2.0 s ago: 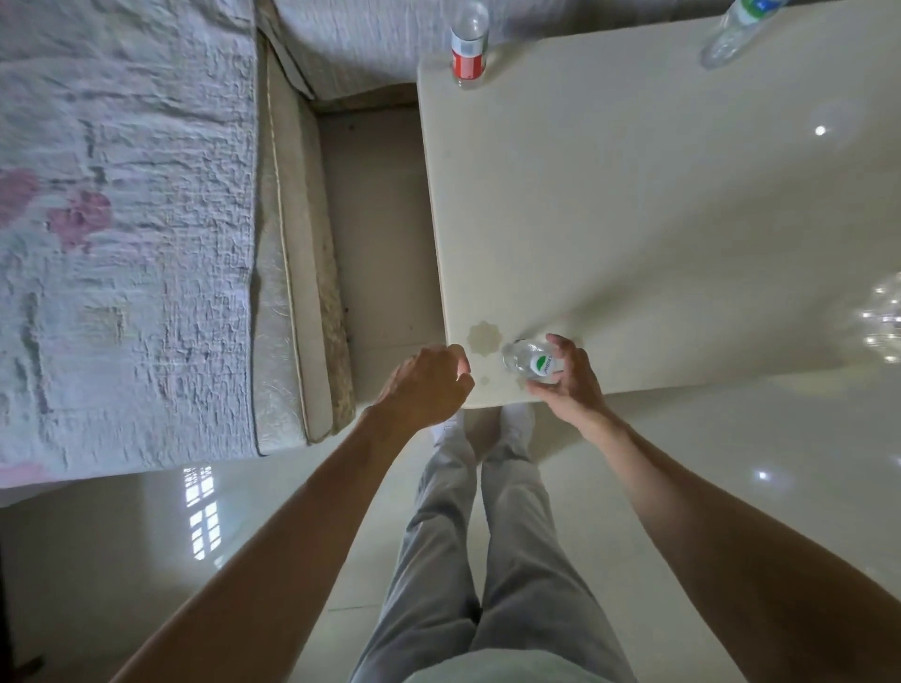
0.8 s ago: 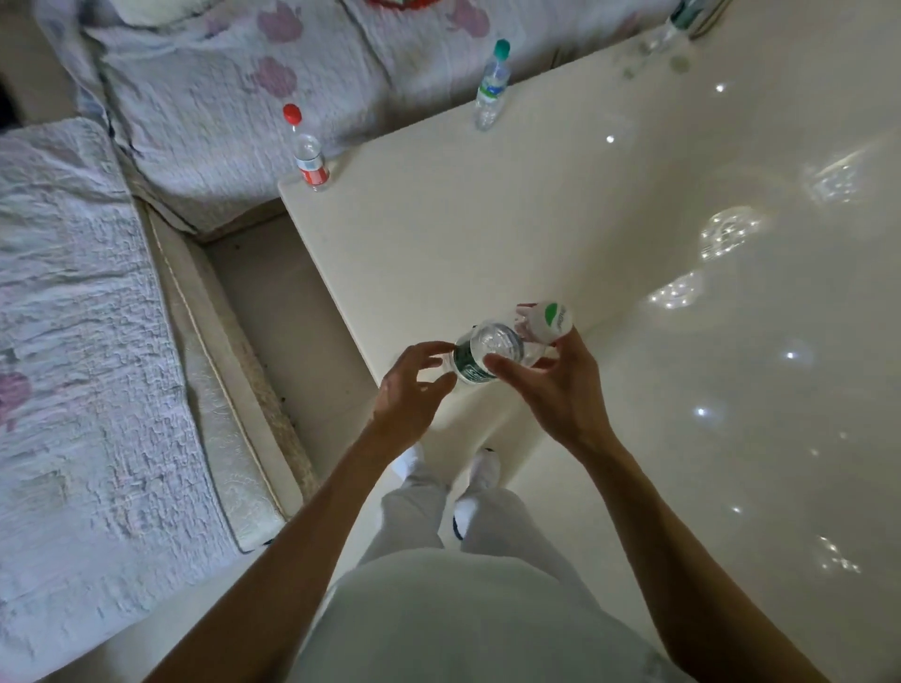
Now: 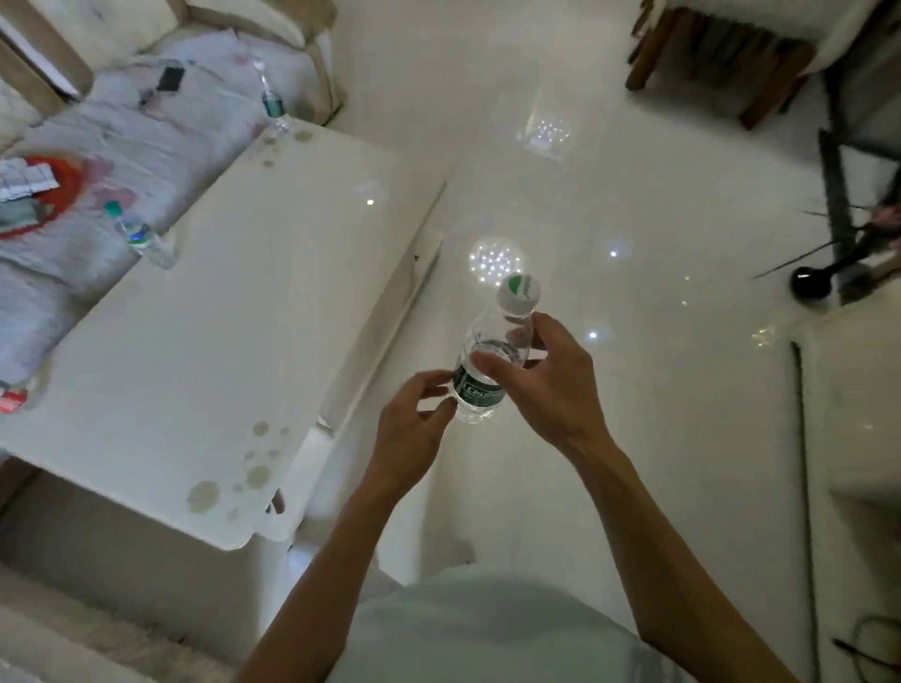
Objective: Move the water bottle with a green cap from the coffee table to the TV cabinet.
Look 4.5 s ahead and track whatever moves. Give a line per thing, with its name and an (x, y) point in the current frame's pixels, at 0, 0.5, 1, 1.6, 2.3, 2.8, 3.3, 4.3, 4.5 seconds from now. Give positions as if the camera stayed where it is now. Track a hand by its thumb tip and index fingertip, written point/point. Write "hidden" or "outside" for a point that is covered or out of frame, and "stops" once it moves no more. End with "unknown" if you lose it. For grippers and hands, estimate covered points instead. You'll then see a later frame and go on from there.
clear water bottle with green-and-white cap and dark green label: (494, 355) (727, 340) (841, 255) outside outside outside outside outside outside
left hand: (453, 397)/(451, 371) (668, 363)/(668, 347) (775, 267)/(776, 265) outside outside outside outside outside outside
right hand: (474, 353)/(507, 314) (728, 325)/(758, 309) (848, 227)/(872, 236) outside outside outside outside outside outside

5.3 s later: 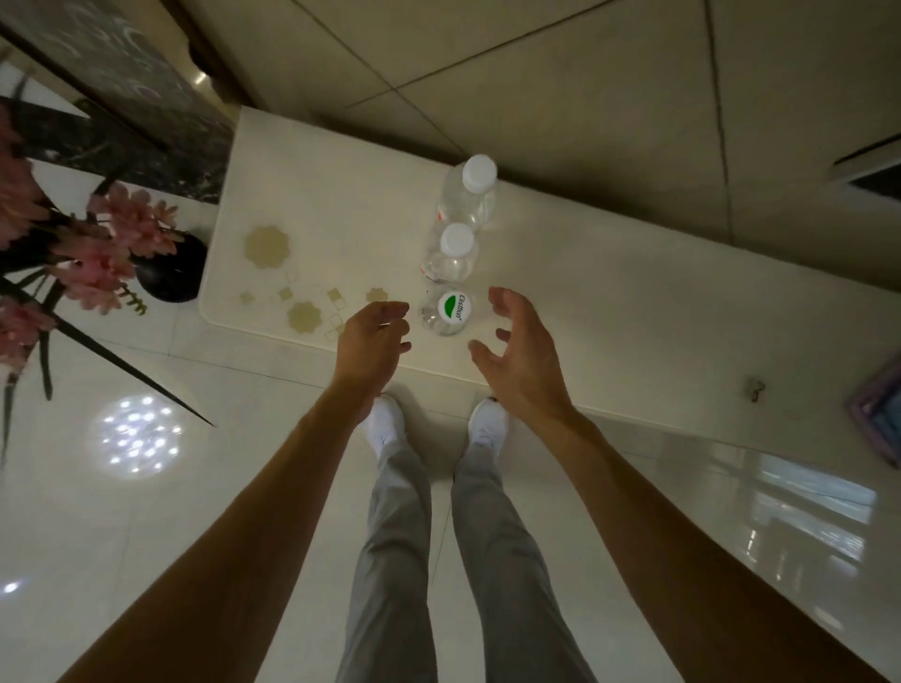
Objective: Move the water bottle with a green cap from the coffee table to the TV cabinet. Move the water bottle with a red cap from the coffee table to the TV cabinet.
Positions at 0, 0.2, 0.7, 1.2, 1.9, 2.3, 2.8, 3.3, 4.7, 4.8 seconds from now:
left hand: (397, 326)/(407, 309) (383, 310)/(404, 304) unknown
right hand: (467, 342)/(493, 289) (544, 304)/(553, 263) outside unknown

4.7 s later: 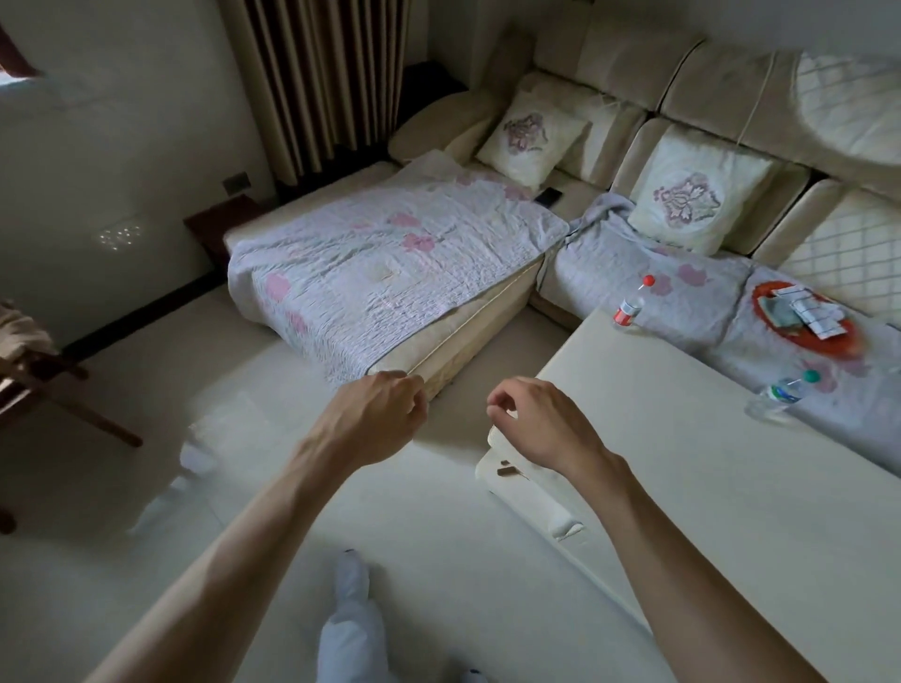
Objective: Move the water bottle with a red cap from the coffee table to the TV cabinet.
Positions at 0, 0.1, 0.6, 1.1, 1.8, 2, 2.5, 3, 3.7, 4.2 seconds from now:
left hand: (423, 393)/(416, 404) (415, 355)/(411, 366) (402, 267)/(398, 277) (472, 218)/(470, 229) (557, 190)/(548, 202) (561, 169)/(552, 189) (598, 179)/(595, 188) (641, 189)/(634, 196) (645, 253)/(638, 257) (648, 245)/(644, 247)
right hand: (494, 405)/(493, 408) (482, 373)/(483, 376) (475, 305)/(476, 312) (521, 253)/(523, 263) (594, 224)/(593, 230) (603, 211)/(604, 218) (621, 207)/(620, 216) (658, 230)/(659, 237) (633, 277)/(653, 294) (645, 274)/(659, 291)

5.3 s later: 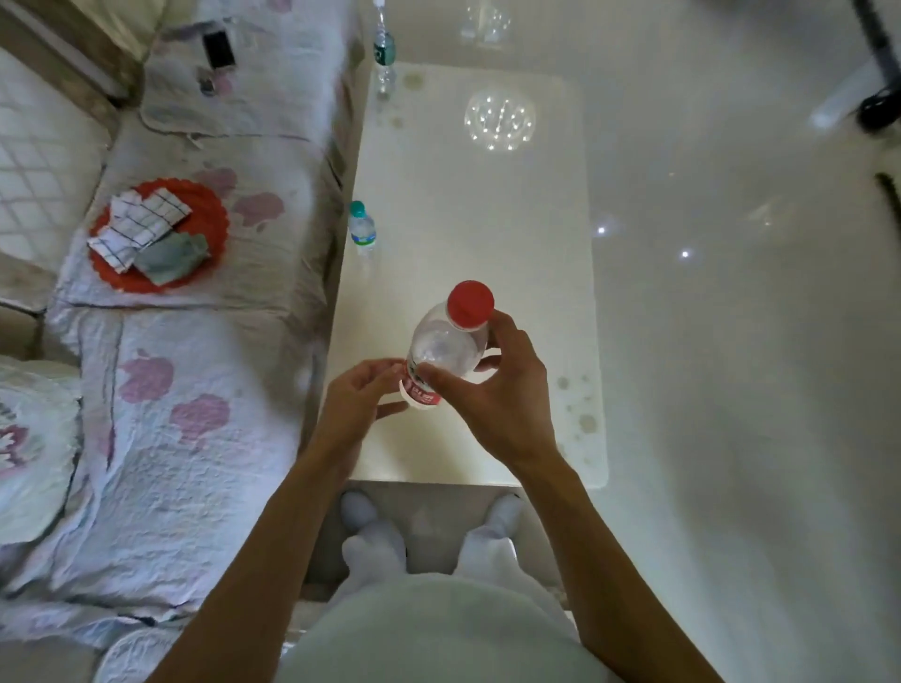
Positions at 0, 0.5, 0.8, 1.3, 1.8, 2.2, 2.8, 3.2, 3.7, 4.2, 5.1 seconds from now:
clear water bottle with red cap and red label: (443, 348) (707, 354) (786, 367) outside outside outside outside outside outside outside outside
left hand: (396, 366)/(407, 365) (661, 375)/(662, 375) (717, 381)/(726, 380) (887, 452)/(890, 439) outside outside outside outside outside outside outside
right hand: (416, 363)/(468, 307) (742, 370)/(782, 320) (826, 373)/(876, 335) outside outside outside outside outside outside outside outside

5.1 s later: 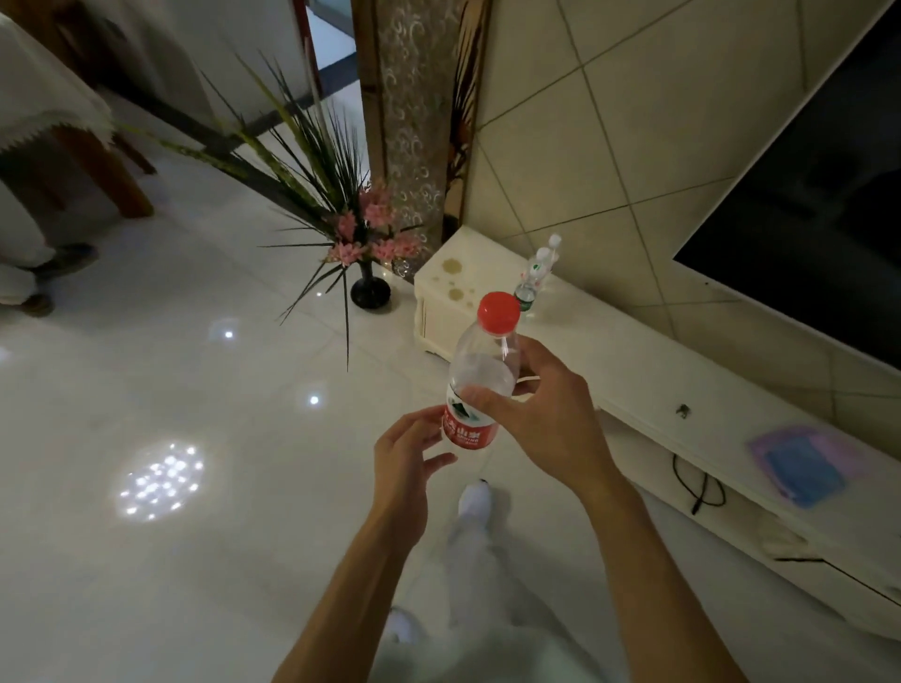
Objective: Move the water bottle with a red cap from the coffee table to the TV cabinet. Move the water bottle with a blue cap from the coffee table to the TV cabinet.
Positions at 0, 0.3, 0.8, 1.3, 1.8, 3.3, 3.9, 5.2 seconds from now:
clear water bottle with red cap and red label: (483, 375) (493, 299) (570, 256) (609, 244) (605, 259) (555, 289) stops
left hand: (432, 422)/(449, 412) (460, 323)/(472, 317) (549, 259)/(558, 257) (587, 233)/(596, 235) (587, 241)/(594, 244) (568, 277)/(570, 275) (621, 226)/(623, 235) outside/(881, 584)
right hand: (461, 387)/(495, 333) (491, 273)/(515, 244) (589, 207)/(605, 198) (620, 186)/(641, 182) (606, 212)/(624, 208) (574, 266)/(582, 259) (669, 246)/(665, 252) outside

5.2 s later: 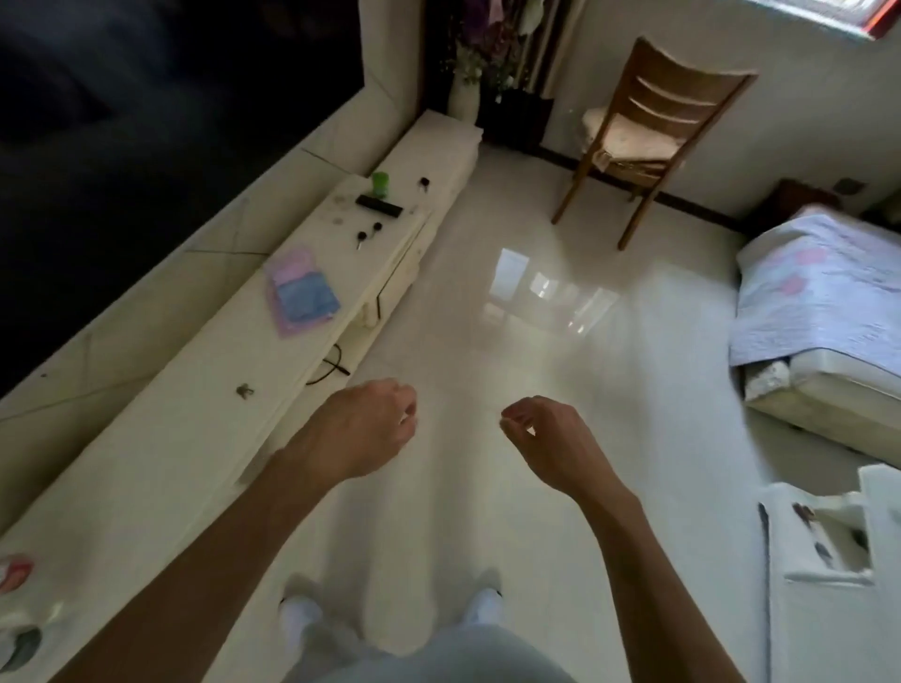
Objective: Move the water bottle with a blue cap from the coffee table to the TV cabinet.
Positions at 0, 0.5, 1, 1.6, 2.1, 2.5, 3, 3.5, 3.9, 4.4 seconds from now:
left hand: (420, 408)/(414, 409) (748, 390)/(723, 387) (827, 334)/(804, 334) outside/(887, 285) outside outside outside outside outside outside
right hand: (504, 418)/(502, 421) (805, 442)/(790, 443) (881, 397)/(868, 401) outside outside outside outside outside outside outside

